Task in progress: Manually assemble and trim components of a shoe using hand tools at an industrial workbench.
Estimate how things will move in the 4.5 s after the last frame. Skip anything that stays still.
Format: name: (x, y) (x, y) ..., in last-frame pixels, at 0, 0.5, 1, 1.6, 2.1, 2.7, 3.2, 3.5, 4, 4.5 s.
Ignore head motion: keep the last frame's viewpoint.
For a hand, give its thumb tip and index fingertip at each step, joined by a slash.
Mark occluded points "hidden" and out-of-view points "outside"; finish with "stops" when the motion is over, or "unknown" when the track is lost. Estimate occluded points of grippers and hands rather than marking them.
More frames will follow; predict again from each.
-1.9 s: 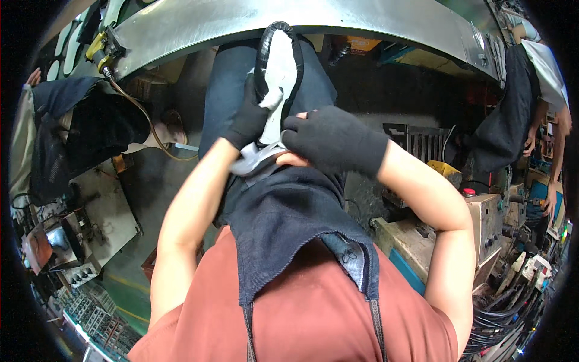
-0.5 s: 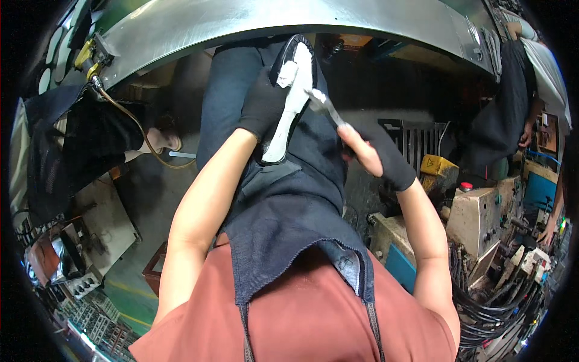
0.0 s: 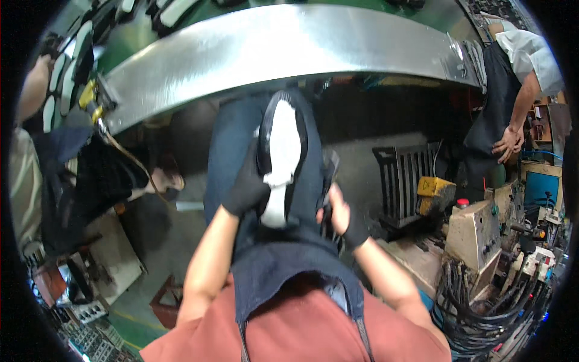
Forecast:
metal lasting pliers: (329, 181) (304, 154) (307, 139) (307, 156) (313, 161) (300, 188) (264, 177) (275, 161) (257, 176) (291, 244)
black shoe with white insole: (281, 156) outside outside outside outside hidden hidden hidden hidden hidden
black shoe with white insole: hidden outside outside outside (282, 22) (246, 168) (239, 165) (236, 162) (237, 157) (244, 207)
left hand: (291, 178)/(263, 131) outside outside outside (235, 52)/(233, 39) (236, 109)/(251, 114) (212, 107)/(256, 117) (238, 114)/(255, 119) (225, 137)/(245, 127) (273, 215)/(250, 178)
right hand: (334, 186)/(318, 211) (307, 151)/(298, 165) (311, 139)/(304, 137) (311, 155)/(304, 167) (318, 157)/(309, 169) (304, 198)/(294, 214) (268, 167)/(255, 188) (284, 175)/(288, 181) (259, 189)/(259, 190) (287, 251)/(287, 233)

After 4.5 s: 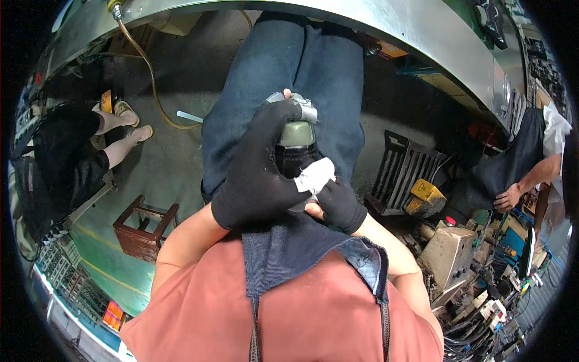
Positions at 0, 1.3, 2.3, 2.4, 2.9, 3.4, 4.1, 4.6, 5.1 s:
metal lasting pliers: (305, 203) (343, 76) (328, 106) (331, 112) (335, 110) (317, 134) (362, 146) (336, 118) (287, 150)
black shoe with white insole: (297, 149) (313, 97) (313, 95) (314, 99) (320, 97) (319, 92) (325, 93) (328, 83) (309, 71)
left hand: (319, 169)/(313, 115) (317, 114)/(290, 74) (305, 134)/(283, 94) (296, 129)/(288, 102) (307, 124)/(301, 102) (313, 139)/(287, 93) (308, 102)/(304, 77) (311, 95)/(292, 65) (296, 77)/(292, 55)
right hand: (299, 209)/(305, 189) (350, 72)/(335, 86) (333, 112)/(333, 136) (334, 118)/(332, 142) (343, 127)/(338, 140) (324, 148)/(330, 149) (366, 160)/(359, 166) (341, 130)/(356, 131) (308, 160)/(317, 144)

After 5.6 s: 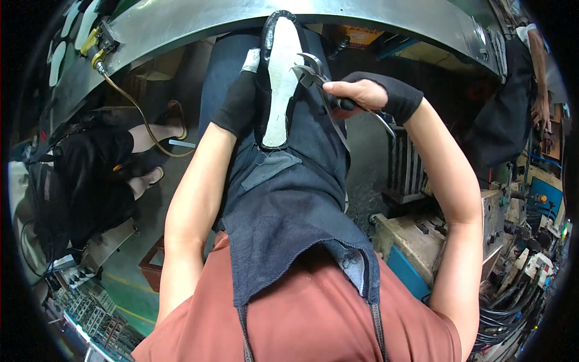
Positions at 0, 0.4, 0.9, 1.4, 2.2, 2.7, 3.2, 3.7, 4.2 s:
metal lasting pliers: (324, 84) (325, 89) (327, 75) (255, 163) (339, 109) (336, 129) (308, 103) (319, 97) (324, 108)
black shoe with white insole: (280, 80) (285, 79) (295, 77) (293, 74) (293, 81) (295, 87) outside outside outside
left hand: (256, 54)/(283, 59) (261, 55)/(286, 57) (289, 65)/(272, 53) (270, 49)/(293, 55) (294, 60)/(279, 51) (306, 107)/(283, 61) outside outside (179, 32)/(181, 23)
right hand: (323, 84)/(324, 107) (330, 92)/(332, 114) (339, 89)/(357, 88) (286, 154)/(304, 134) (345, 128)/(349, 147) (341, 135)/(325, 153) (310, 105)/(303, 122) (323, 93)/(316, 93) (328, 103)/(315, 119)

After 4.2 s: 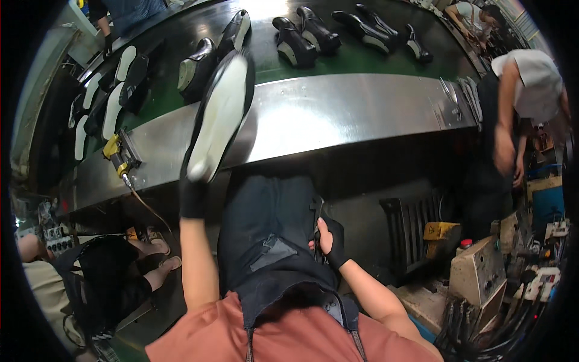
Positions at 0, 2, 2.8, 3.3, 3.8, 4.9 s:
metal lasting pliers: (318, 222) (286, 208) (298, 217) (296, 226) (289, 225) (299, 233)
black shoe with white insole: (220, 113) (272, 229) (281, 219) (278, 228) (280, 224) (295, 217)
left hand: (197, 166)/(196, 155) (265, 199)/(260, 189) (272, 194)/(273, 190) (272, 237)/(261, 219) (285, 236)/(274, 221) (289, 240)/(273, 213)
right hand: (321, 219)/(312, 231) (283, 199)/(283, 223) (304, 213)/(309, 230) (296, 232)/(307, 240) (296, 238)/(311, 248) (307, 243)/(322, 241)

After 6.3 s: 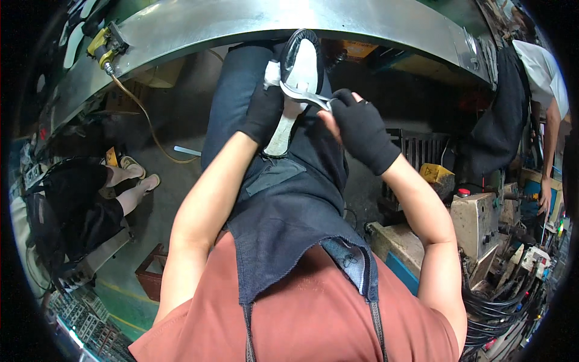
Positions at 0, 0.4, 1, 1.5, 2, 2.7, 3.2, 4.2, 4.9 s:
metal lasting pliers: (309, 98) (288, 138) (332, 77) (331, 147) (321, 102) (320, 85) (321, 115) (328, 126) (287, 168)
black shoe with white insole: (293, 91) (302, 88) (296, 99) (291, 103) outside outside stops
black shoe with white insole: hidden hidden hidden outside outside outside outside (205, 119) (265, 153)
left hand: (279, 75)/(286, 76) (305, 123)/(282, 71) (305, 81)/(295, 65) (299, 113)/(282, 76) outside outside outside (170, 101)/(159, 69) (243, 92)/(260, 99)
right hand: (324, 116)/(333, 114) (307, 143)/(315, 128) (340, 96)/(339, 117) (335, 148)/(315, 170) (321, 98)/(311, 113) (324, 85)/(322, 81) (323, 112)/(311, 127) (334, 125)/(316, 145) (295, 180)/(286, 200)

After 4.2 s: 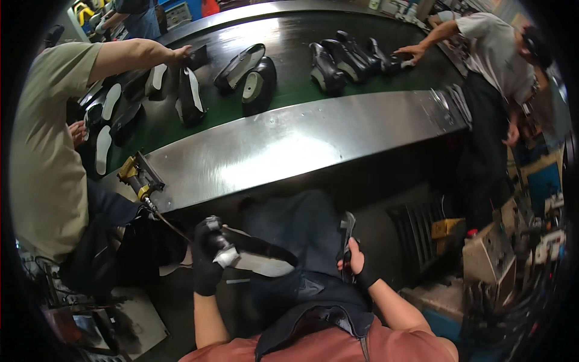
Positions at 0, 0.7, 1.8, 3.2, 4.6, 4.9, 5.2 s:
metal lasting pliers: (347, 240) (328, 285) (348, 327) (342, 269) (324, 259) (336, 253) (337, 273)
black shoe with white insole: (253, 253) (306, 274) (324, 305) (312, 249) (312, 262) (314, 256) (319, 258)
left hand: (233, 251)/(215, 223) (294, 250)/(302, 245) (321, 297)/(327, 275) (302, 254)/(307, 245) (305, 266)/(296, 250) (310, 251)/(290, 234) (317, 288)/(304, 272)
right hand: (352, 239)/(341, 256) (335, 292)/(330, 305) (346, 330)/(349, 319) (344, 292)/(347, 295) (335, 261)/(349, 258) (345, 259)/(362, 250) (345, 279)/(351, 278)

